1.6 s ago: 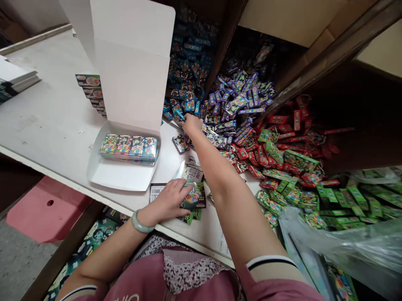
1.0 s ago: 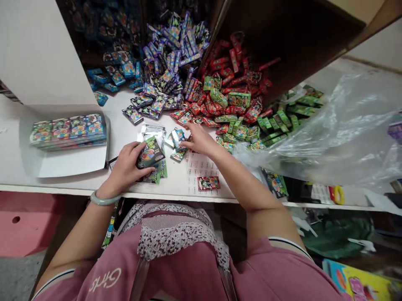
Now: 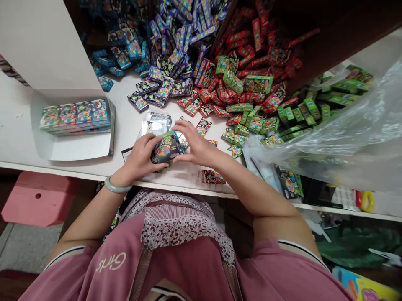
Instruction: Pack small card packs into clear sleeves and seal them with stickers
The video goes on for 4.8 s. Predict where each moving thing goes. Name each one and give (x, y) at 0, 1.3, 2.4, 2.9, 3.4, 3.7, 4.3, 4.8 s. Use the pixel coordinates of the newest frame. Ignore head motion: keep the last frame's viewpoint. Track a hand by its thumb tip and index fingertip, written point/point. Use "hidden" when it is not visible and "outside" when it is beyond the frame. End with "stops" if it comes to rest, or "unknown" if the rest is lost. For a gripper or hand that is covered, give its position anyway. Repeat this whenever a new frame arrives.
clear sleeve with printed black card: (163, 149) (147, 162) (148, 169) (140, 170) (146, 165) (146, 155) (149, 154) (149, 157)
left hand: (168, 164)/(164, 136) (140, 138)/(141, 132) (141, 150)/(139, 153) (137, 161)/(139, 155) (142, 149)/(142, 144) (138, 137)/(134, 133) (140, 135)/(137, 131) (147, 132)/(147, 133)
right hand: (173, 160)/(169, 133) (164, 139)/(168, 133) (153, 152)/(159, 157) (154, 159)/(154, 160) (160, 152)/(155, 148) (199, 136)/(196, 130) (200, 144)/(204, 145) (147, 130)/(153, 131)

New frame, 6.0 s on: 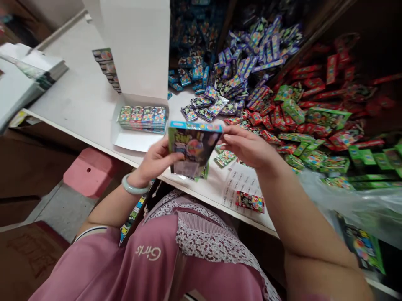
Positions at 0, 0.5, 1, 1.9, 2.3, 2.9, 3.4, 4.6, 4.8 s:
clear sleeve with printed black card: (192, 150) (142, 113) (176, 119) stops
white sticker sheet: (243, 186) (243, 186) (252, 193) (251, 196) stops
left hand: (180, 152)/(181, 141) (150, 127)/(152, 116) (232, 182)/(234, 177) (236, 178)/(239, 170) (235, 178)/(235, 177) (237, 178)/(233, 178) stops
right hand: (217, 139)/(217, 138) (250, 172)/(250, 170) (265, 192)/(270, 187) (265, 191)/(264, 184) (261, 190)/(262, 190) (261, 189)/(263, 193) (258, 188)/(261, 194) (247, 183)/(253, 187) (248, 184)/(253, 188)

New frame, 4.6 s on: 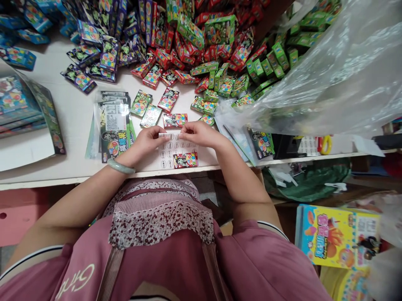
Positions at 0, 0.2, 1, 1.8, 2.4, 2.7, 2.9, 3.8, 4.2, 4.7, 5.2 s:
white sticker sheet: (178, 150) (177, 150) (177, 150) (174, 151) (174, 152) (175, 152) (174, 152) (181, 149) (181, 148) (185, 148) (186, 148)
left hand: (169, 138)/(165, 139) (168, 138)/(162, 141) (167, 137)/(160, 142) (164, 140)/(161, 143) (163, 140)/(162, 142) (163, 141)/(161, 142) (164, 141)/(160, 143) (165, 138)/(160, 144) (163, 140)/(161, 143) (169, 146)/(173, 145) (172, 150)/(174, 151)
right hand: (177, 136)/(183, 138) (178, 137)/(183, 138) (177, 136)/(179, 133) (165, 135)/(166, 135) (166, 135)/(166, 135) (167, 135)/(166, 134) (167, 134)/(166, 135) (195, 139)/(195, 129) (199, 136)/(199, 128) (196, 137)/(200, 136) (197, 137)/(200, 133)

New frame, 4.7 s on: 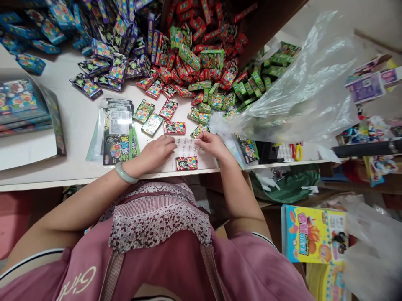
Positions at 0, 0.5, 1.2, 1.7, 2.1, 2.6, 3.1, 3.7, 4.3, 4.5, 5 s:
white sticker sheet: (185, 151) (186, 152) (186, 152) (171, 152) stops
clear sleeve with printed black card: (117, 132) (117, 132) (117, 132) (118, 137) (119, 135) (121, 132) (107, 127) (126, 161) (125, 176) (123, 176) (120, 184)
left hand: (169, 150)/(173, 149) (172, 154)/(173, 155) (171, 155)/(175, 156) (116, 145)/(106, 134) (111, 143)/(94, 123) (105, 140)/(104, 122) (85, 132)/(91, 125) (110, 148)/(97, 127) (99, 150)/(106, 142) (104, 151)/(106, 151) (103, 167)/(104, 166)
right hand: (194, 143)/(197, 142) (194, 144)/(197, 140) (200, 139)/(200, 134) (123, 122)/(116, 119) (112, 112)/(114, 107) (115, 127)/(121, 125) unknown

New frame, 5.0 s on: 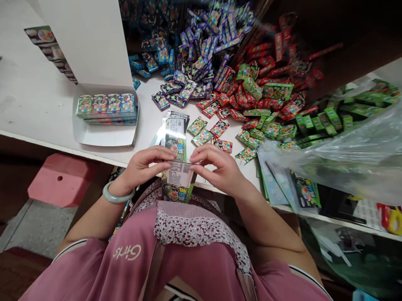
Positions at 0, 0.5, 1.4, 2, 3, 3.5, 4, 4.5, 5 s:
clear sleeve with printed black card: (178, 181) (181, 177) (183, 174) (183, 173) (161, 156) (167, 144) (166, 146) (175, 139) (179, 143)
green card pack: (197, 126) (197, 126) (197, 126) (197, 126) (197, 126) (198, 128) (207, 136) (209, 127) (196, 143)
left hand: (172, 163)/(173, 163) (174, 157)/(171, 154) (179, 152)/(176, 148) (183, 150)/(180, 151) (145, 131)/(146, 128) (151, 145)/(144, 134) (169, 159)/(181, 140) (177, 155)/(177, 126) (179, 158)/(180, 130)
right hand: (189, 165)/(190, 166) (203, 160)/(200, 155) (246, 175)/(246, 177) (183, 148)/(188, 149) (201, 137)/(196, 138) (201, 127)/(199, 121) (213, 137)/(213, 132) (209, 138)/(203, 115) (196, 156)/(191, 128)

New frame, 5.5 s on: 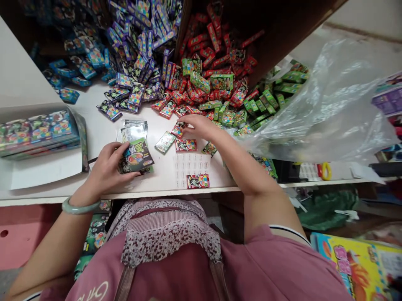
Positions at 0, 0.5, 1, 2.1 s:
red card pack: (180, 129) (169, 129) (164, 127) (173, 121)
right hand: (182, 130)/(174, 123) (182, 118)/(175, 119) (166, 132)/(165, 125) (174, 134)/(165, 116)

